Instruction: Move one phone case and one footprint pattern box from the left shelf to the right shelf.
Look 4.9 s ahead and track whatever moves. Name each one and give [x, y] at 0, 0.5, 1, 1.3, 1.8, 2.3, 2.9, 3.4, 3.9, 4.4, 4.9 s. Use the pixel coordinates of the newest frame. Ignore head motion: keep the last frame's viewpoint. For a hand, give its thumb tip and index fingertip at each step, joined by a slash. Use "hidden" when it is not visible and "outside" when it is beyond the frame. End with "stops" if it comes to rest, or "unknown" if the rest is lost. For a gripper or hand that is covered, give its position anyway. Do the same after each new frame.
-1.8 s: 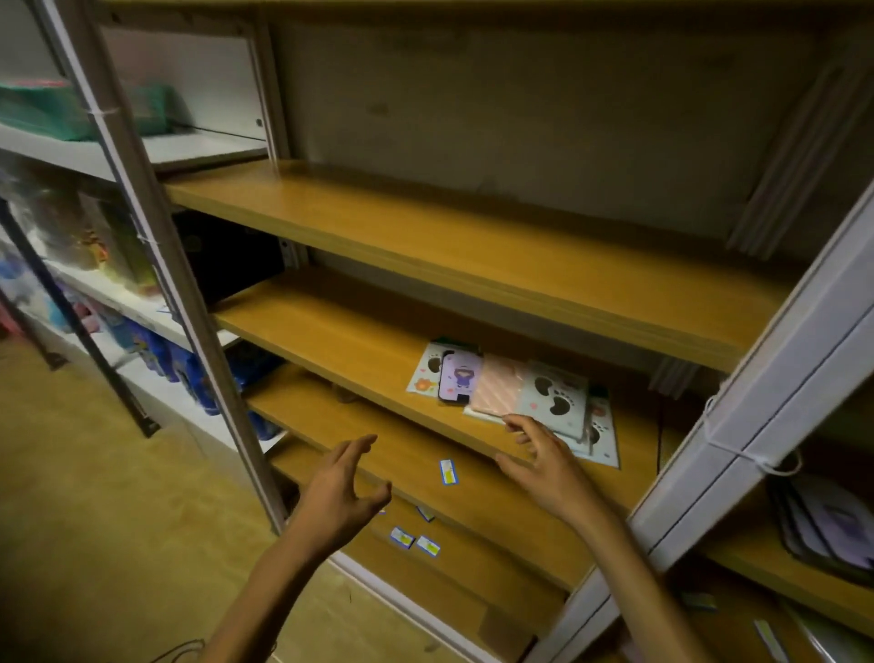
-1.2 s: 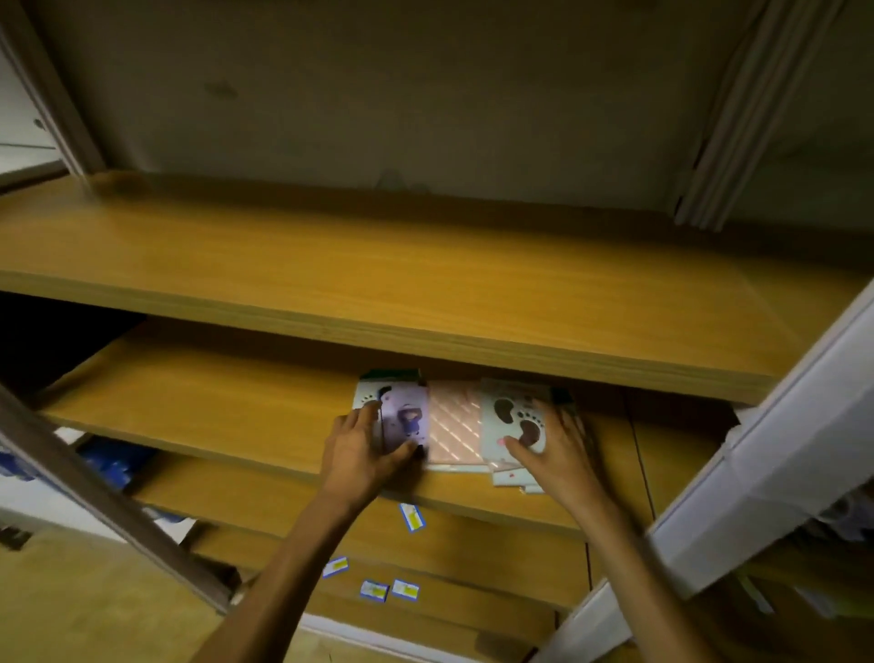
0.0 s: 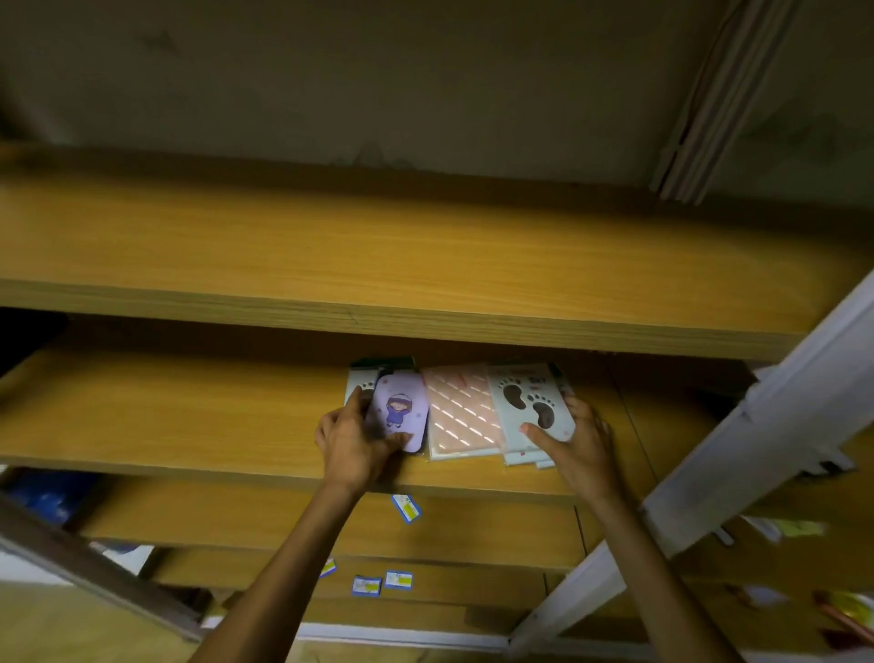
purple cartoon phone case: [399, 409] [378, 409] [370, 416] [398, 419] [572, 536] outside outside [780, 415] [795, 428] [784, 429] [784, 429]
Happy Day footprint box: [529, 405] [542, 399] [545, 407] [566, 434] outside outside outside outside outside outside outside
left hand: [409, 434]/[370, 392] [386, 434]/[346, 383] [361, 433]/[347, 399] [380, 444]/[375, 408] [551, 562]/[552, 513] outside outside [821, 433]/[781, 405] [854, 445]/[806, 400] outside outside
right hand: [524, 429]/[558, 398] [537, 423]/[573, 388] [558, 415]/[579, 390] [585, 450]/[610, 412] outside outside outside outside outside outside outside

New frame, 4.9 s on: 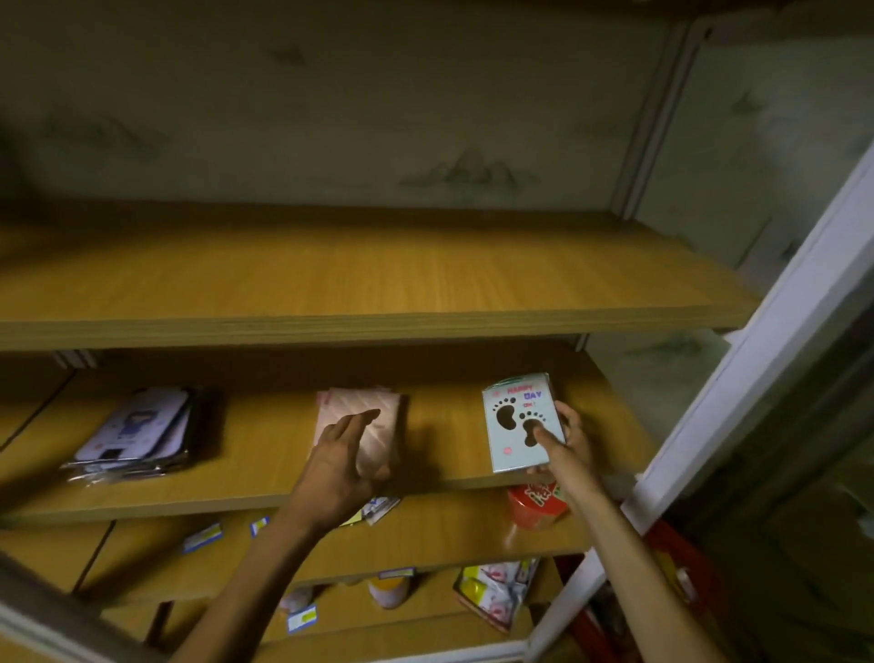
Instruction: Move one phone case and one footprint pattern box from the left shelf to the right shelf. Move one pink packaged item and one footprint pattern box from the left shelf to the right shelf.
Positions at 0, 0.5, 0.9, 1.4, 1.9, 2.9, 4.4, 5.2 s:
left hand: [391, 466]/[377, 408] [396, 470]/[373, 416] [301, 510]/[267, 447] outside outside outside outside outside
right hand: [529, 429]/[546, 405] [530, 431]/[544, 407] [418, 452]/[421, 410] [56, 637]/[63, 561] outside outside outside outside

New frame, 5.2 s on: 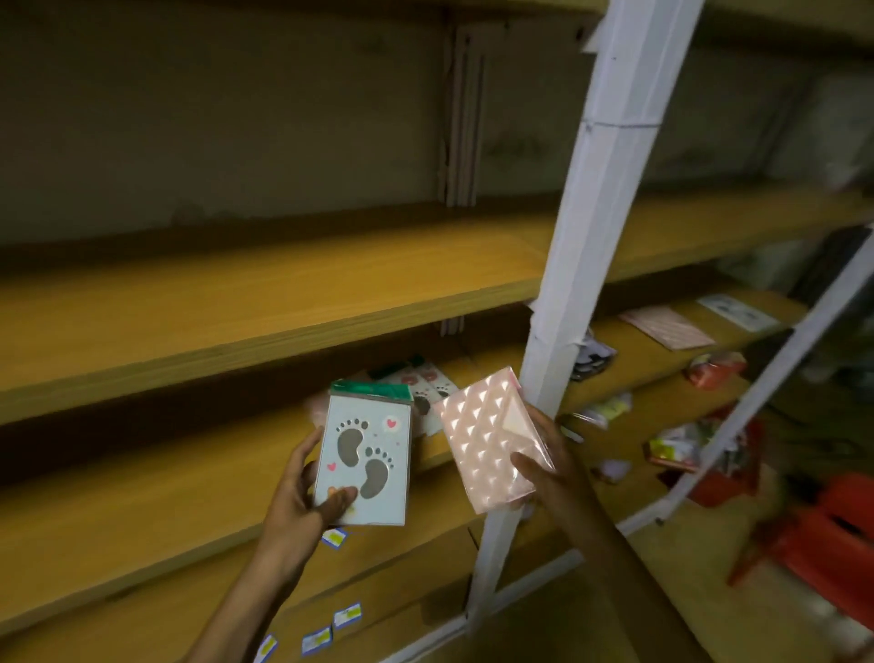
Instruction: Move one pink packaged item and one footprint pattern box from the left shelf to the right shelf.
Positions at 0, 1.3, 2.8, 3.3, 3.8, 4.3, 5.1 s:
footprint box with hearts: [365, 455] [755, 382] [726, 299] [770, 287] [761, 295] [791, 290] [813, 291]
pink quilted package: [494, 437] outside [690, 318] stops
left hand: [355, 495]/[328, 432] [741, 408]/[712, 361] [704, 327]/[671, 301] [747, 311]/[725, 288] [742, 319]/[715, 297] [760, 312]/[728, 292] [745, 407]/[709, 388]
right hand: [506, 455]/[523, 409] outside [740, 315]/[730, 293] [790, 315]/[784, 293] [787, 302]/[778, 283] [794, 298]/[782, 279] [726, 357]/[700, 335]

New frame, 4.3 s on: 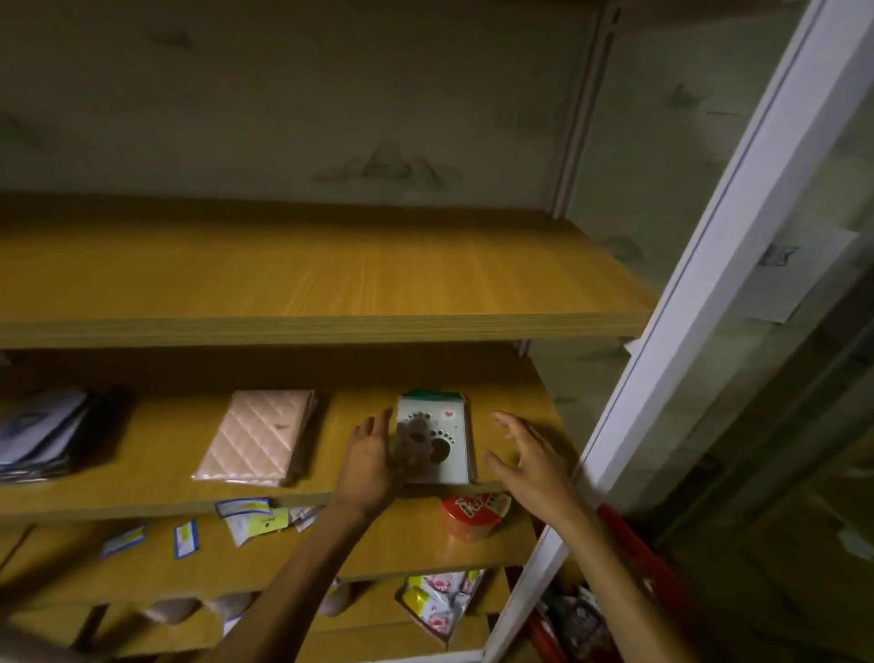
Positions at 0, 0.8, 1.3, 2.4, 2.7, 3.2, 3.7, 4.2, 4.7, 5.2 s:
left hand: [420, 456]/[390, 406] outside outside outside outside outside outside outside outside outside
right hand: [481, 451]/[491, 409] [34, 545]/[32, 486] outside outside outside outside outside outside outside outside

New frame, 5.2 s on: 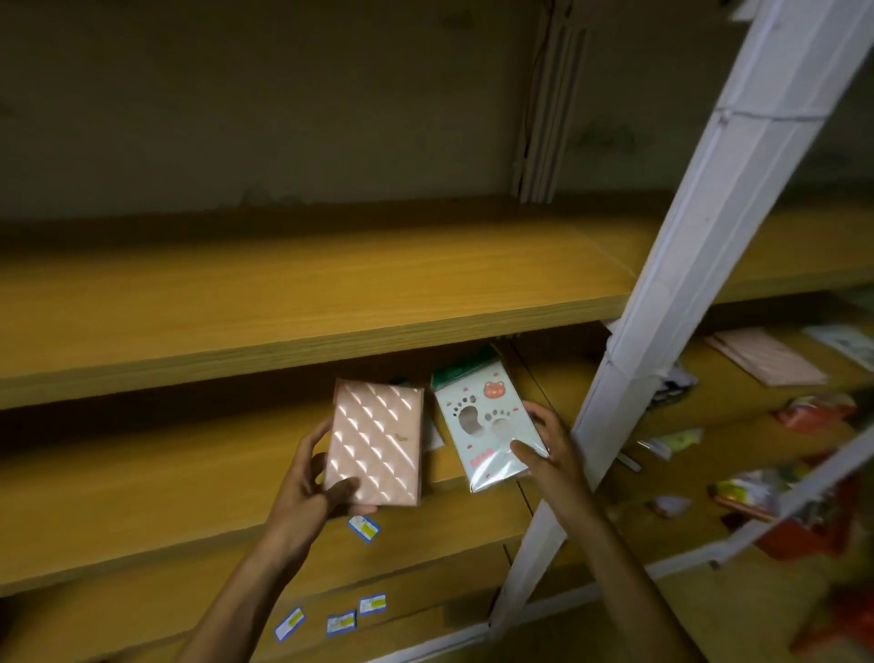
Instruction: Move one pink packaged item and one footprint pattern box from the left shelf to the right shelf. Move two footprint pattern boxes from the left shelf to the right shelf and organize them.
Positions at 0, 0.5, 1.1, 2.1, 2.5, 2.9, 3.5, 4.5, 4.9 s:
pink quilted package: [376, 443] [500, 492] [750, 507] [798, 357] [759, 350] [775, 351] stops
footprint box with red sticker: [488, 420] [647, 540] outside outside outside outside outside outside hidden
left hand: [362, 483]/[339, 420] [478, 538]/[471, 456] [751, 549]/[743, 468] [819, 374]/[796, 328] [780, 360]/[760, 330] [813, 362]/[783, 326] [870, 363]/[841, 328] outside/[815, 417] [818, 621]/[761, 581]
right hand: [511, 443]/[520, 408] [675, 584]/[710, 543] outside outside outside outside outside [862, 397]/[833, 365] [809, 508]/[765, 462]

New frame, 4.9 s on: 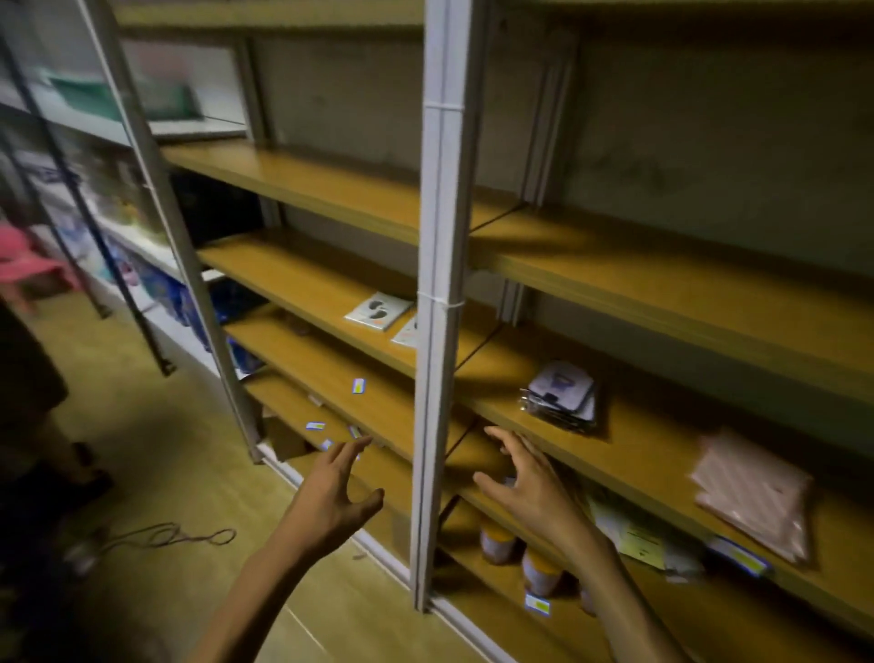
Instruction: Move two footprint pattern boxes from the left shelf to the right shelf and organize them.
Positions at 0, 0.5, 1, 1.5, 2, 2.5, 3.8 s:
footprint box with red sticker: [408, 332] [408, 332] [408, 332] [408, 332] [423, 325] stops
left hand: [382, 492]/[372, 435] [291, 407]/[282, 366] [313, 324]/[308, 294] [334, 303]/[340, 278] [367, 310]/[364, 288] [375, 322]/[371, 287] [354, 317]/[367, 291]
right hand: [476, 473]/[483, 426] [345, 389]/[354, 356] [350, 322]/[363, 300] [385, 315]/[407, 299] [397, 327]/[447, 326] [401, 336]/[450, 326] [414, 333]/[435, 326]

